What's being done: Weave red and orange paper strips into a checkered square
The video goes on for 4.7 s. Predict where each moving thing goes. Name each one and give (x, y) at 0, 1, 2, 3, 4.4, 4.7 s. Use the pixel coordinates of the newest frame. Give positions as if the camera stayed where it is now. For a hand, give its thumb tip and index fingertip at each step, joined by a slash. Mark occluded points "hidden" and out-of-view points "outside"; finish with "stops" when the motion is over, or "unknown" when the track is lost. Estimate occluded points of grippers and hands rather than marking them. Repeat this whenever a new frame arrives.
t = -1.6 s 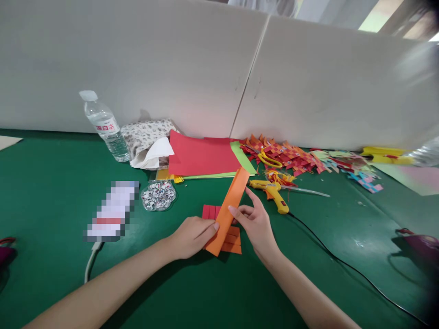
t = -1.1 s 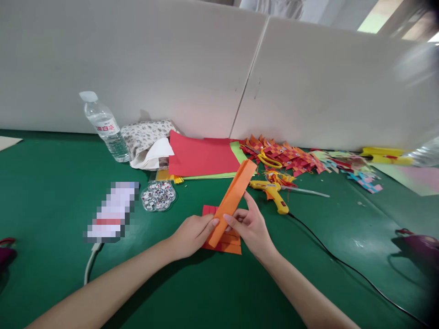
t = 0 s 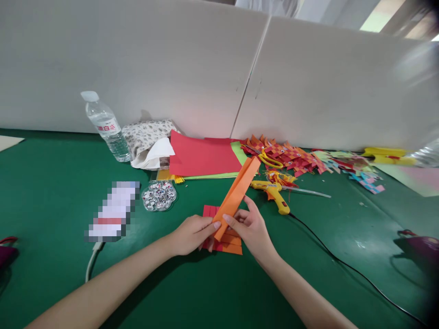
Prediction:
folded orange paper strip: (235, 198) (240, 197) (240, 202) (220, 222) (196, 253) (191, 252)
left hand: (221, 223)/(213, 242) (223, 231)/(216, 237) (222, 235)/(214, 242) (222, 236)/(220, 241) (223, 232)/(223, 240) (223, 235)/(219, 245)
right hand: (226, 215)/(236, 195) (222, 220)/(229, 207) (221, 221)/(230, 204) (229, 213)/(239, 202) (221, 222)/(229, 202) (229, 216)/(240, 198)

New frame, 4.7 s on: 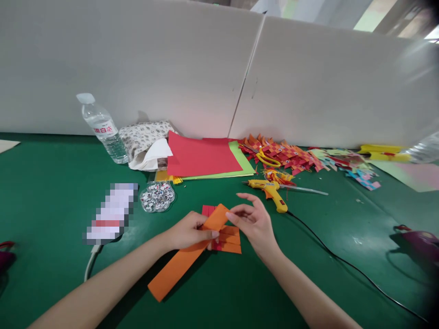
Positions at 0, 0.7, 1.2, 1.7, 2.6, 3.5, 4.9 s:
folded orange paper strip: (190, 252) (184, 277) (206, 237) (225, 218) (241, 206) (264, 223) (263, 233)
left hand: (221, 234)/(218, 244) (222, 231)/(215, 241) (222, 231)/(213, 241) (221, 232)/(218, 239) (219, 226)/(216, 233) (218, 224)/(219, 219) (212, 229)/(209, 220)
right hand: (227, 215)/(238, 198) (218, 227)/(225, 209) (241, 204)/(252, 192) (235, 205)/(247, 185) (232, 208)/(235, 192) (220, 217)/(220, 201) (216, 226)/(216, 204)

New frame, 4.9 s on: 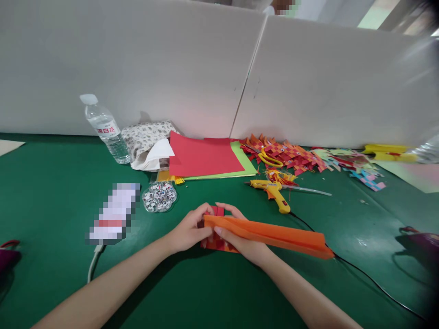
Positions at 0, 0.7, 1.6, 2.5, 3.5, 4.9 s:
folded orange paper strip: (266, 234) (260, 230) (246, 211) (238, 203) (270, 256) (288, 257)
left hand: (214, 230)/(211, 221) (221, 228)/(218, 216) (213, 210)/(212, 207) (211, 208)/(210, 205) (220, 231)/(221, 227) (219, 232)/(226, 224)
right hand: (219, 227)/(218, 205) (220, 226)/(221, 204) (239, 205)/(240, 190) (277, 192)/(258, 183) (215, 233)/(228, 250) (221, 233)/(227, 250)

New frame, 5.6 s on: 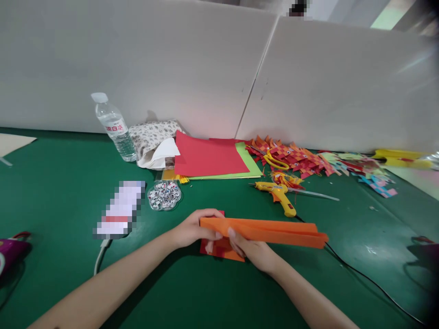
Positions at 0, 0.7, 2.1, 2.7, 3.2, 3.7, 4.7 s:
folded orange paper strip: (262, 231) (253, 216) (223, 187) (228, 195) (231, 197) (220, 215) (216, 224)
red and orange woven paper piece: (222, 245) (222, 245) (221, 235) (238, 197) stops
left hand: (225, 238)/(225, 225) (218, 230)/(221, 217) (205, 205)/(204, 196) (210, 210)/(209, 201) (211, 206)/(211, 192) (202, 223)/(206, 207) (201, 226)/(200, 206)
right hand: (230, 228)/(240, 251) (260, 210)/(259, 236) (223, 255)/(217, 234) (259, 204)/(283, 182) (264, 200)/(286, 186) (253, 213)/(246, 194) (235, 220)/(230, 202)

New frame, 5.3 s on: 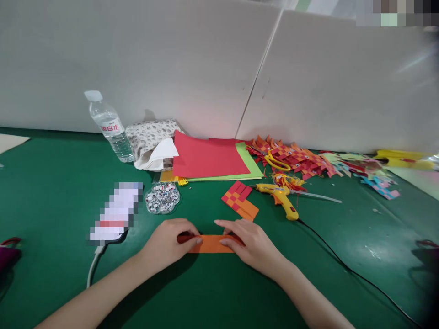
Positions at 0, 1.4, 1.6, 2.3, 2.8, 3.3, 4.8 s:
folded orange paper strip: (211, 244) (212, 232) stops
left hand: (199, 238)/(199, 240) (177, 236)/(201, 237) (181, 237)/(200, 236) (192, 243)/(200, 232) (188, 234)/(200, 228) (187, 232)/(197, 233) (189, 237)/(195, 238)
right hand: (225, 240)/(215, 223) (240, 233)/(228, 241) (234, 240)/(229, 248) (230, 239)/(222, 233) (226, 241)/(220, 227) (238, 237)/(223, 231) (230, 240)/(220, 229)

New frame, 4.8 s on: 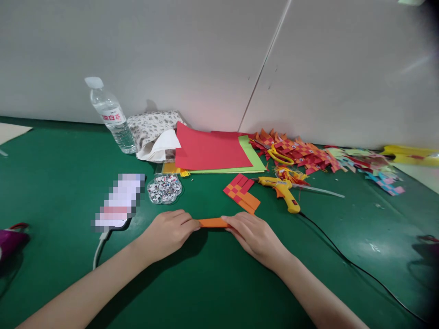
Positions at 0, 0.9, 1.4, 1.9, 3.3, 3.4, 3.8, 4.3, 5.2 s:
folded orange paper strip: (213, 223) (213, 226) (213, 226) (214, 233) (227, 234) (228, 234) (228, 228) (228, 227) (226, 231)
left hand: (192, 226)/(198, 228) (198, 224)/(196, 226) (201, 225)/(199, 221) (202, 237)/(199, 230) (210, 236)/(216, 236) (212, 237)/(215, 235) (206, 229)/(206, 224) (209, 232)/(207, 222) (205, 230)/(209, 229)
right hand: (232, 230)/(222, 219) (230, 229)/(219, 219) (228, 226)/(222, 212) (229, 236)/(224, 223) (222, 234)/(214, 228) (223, 233)/(216, 227) (234, 226)/(228, 216) (234, 226)/(228, 219) (229, 230)/(226, 224)

